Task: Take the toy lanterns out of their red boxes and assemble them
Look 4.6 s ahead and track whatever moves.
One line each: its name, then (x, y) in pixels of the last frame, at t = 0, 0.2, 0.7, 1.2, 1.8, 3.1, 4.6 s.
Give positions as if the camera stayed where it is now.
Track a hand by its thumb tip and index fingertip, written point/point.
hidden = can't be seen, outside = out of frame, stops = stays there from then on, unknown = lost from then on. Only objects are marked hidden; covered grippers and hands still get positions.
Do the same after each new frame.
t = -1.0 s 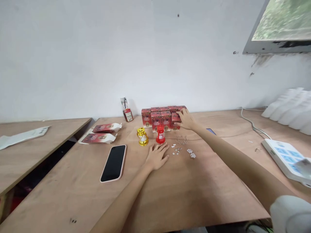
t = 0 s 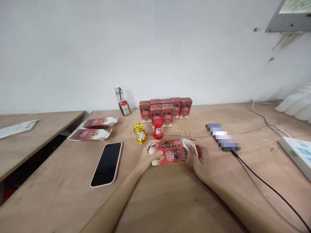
red printed lantern box: (169, 152) (167, 150) (169, 150) (174, 152) (159, 143) (159, 151) (156, 146)
left hand: (163, 153)/(160, 144) (161, 150)/(158, 142) (165, 156)/(156, 141) (168, 161)/(162, 145) (155, 147)/(155, 145) (161, 164)/(166, 155) (164, 154)/(161, 151)

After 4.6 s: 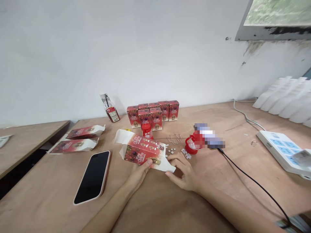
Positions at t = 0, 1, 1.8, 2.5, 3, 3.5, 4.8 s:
red printed lantern box: (144, 152) (138, 151) (99, 157) (58, 163) stops
red toy lantern: (193, 144) (193, 144) (193, 144) (193, 144) (193, 141) (165, 167) (154, 156)
left hand: (152, 159)/(150, 156) (144, 153)/(142, 148) unknown
right hand: (168, 172)/(171, 173) (166, 172)/(159, 161) (166, 175)/(160, 159) (187, 150)/(191, 145) (190, 140)/(189, 133) (164, 174)/(173, 152) (177, 151)/(176, 157)

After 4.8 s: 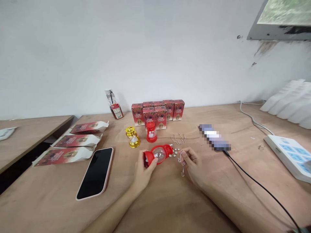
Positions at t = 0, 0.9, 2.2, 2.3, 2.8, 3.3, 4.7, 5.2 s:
red toy lantern: (158, 155) (152, 162) (145, 156) (144, 157) (147, 159) (148, 158) (148, 159) (146, 156)
small white battery cover: hidden (158, 163) (154, 156) (154, 157) (157, 159) hidden hidden (163, 158)
left hand: (155, 159)/(151, 156) (157, 164)/(157, 154) (151, 158)/(151, 149) (151, 158)/(151, 149) (158, 160)/(156, 151) (157, 160)/(159, 153) (158, 160)/(161, 152) (153, 157)/(155, 148)
right hand: (182, 151)/(181, 157) (171, 156)/(168, 156) (178, 144)/(172, 141) (179, 143)/(173, 142) (161, 161)/(159, 162) (161, 160)/(160, 163) (162, 158)/(163, 165) (166, 154)/(167, 160)

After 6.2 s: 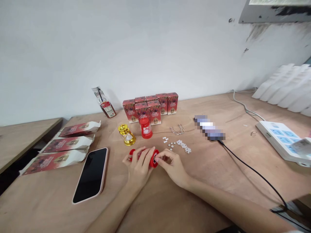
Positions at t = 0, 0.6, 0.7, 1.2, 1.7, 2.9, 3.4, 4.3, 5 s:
red toy lantern: (145, 157) (145, 158) (145, 158) (144, 156) (148, 146) (120, 143) (109, 143) (114, 143) (119, 138)
gold toy lantern: (127, 135) (127, 135) (127, 135) (127, 135) (127, 135) (127, 135) (127, 135) (127, 135) (134, 131)
left hand: (155, 157)/(154, 149) (156, 158)/(156, 149) (156, 158)/(156, 149) (153, 154)/(155, 146) (160, 149)/(163, 142) (133, 153)/(136, 142) (121, 149)/(125, 142) (123, 130)/(120, 127) (126, 124)/(122, 127)
right hand: (156, 159)/(155, 162) (154, 159)/(156, 162) (155, 158)/(156, 163) (156, 156)/(156, 157) (164, 149)/(165, 149) (169, 133)/(166, 139) (177, 132)/(172, 135) (164, 147)/(166, 142) (163, 148)/(163, 149)

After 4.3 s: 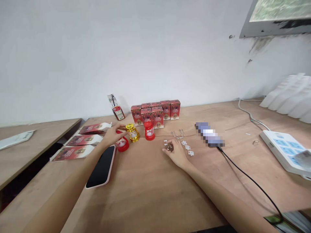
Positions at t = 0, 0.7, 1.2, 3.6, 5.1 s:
red toy lantern: (121, 141) (125, 137) stops
red printed lantern box: (175, 109) (175, 109) (175, 109) (165, 155) (166, 152)
gold toy lantern: (132, 133) (139, 132) stops
right hand: (165, 149)/(166, 145) (163, 149)/(163, 150) (165, 146)/(164, 142) (175, 146)/(173, 139) (179, 145)/(176, 136)

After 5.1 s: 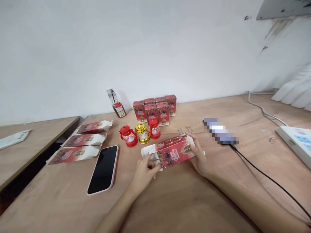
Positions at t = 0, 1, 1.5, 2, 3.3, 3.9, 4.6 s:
red printed lantern box: (175, 152) (179, 142) (181, 137) (180, 146) (178, 147) stops
gold toy lantern: hidden (128, 148) (136, 151) stops
left hand: (161, 164)/(160, 164) (121, 145)/(117, 148) (140, 146)/(132, 139) (170, 176)/(167, 162) (168, 169)/(164, 165) (167, 167)/(164, 169) (166, 166)/(165, 164)

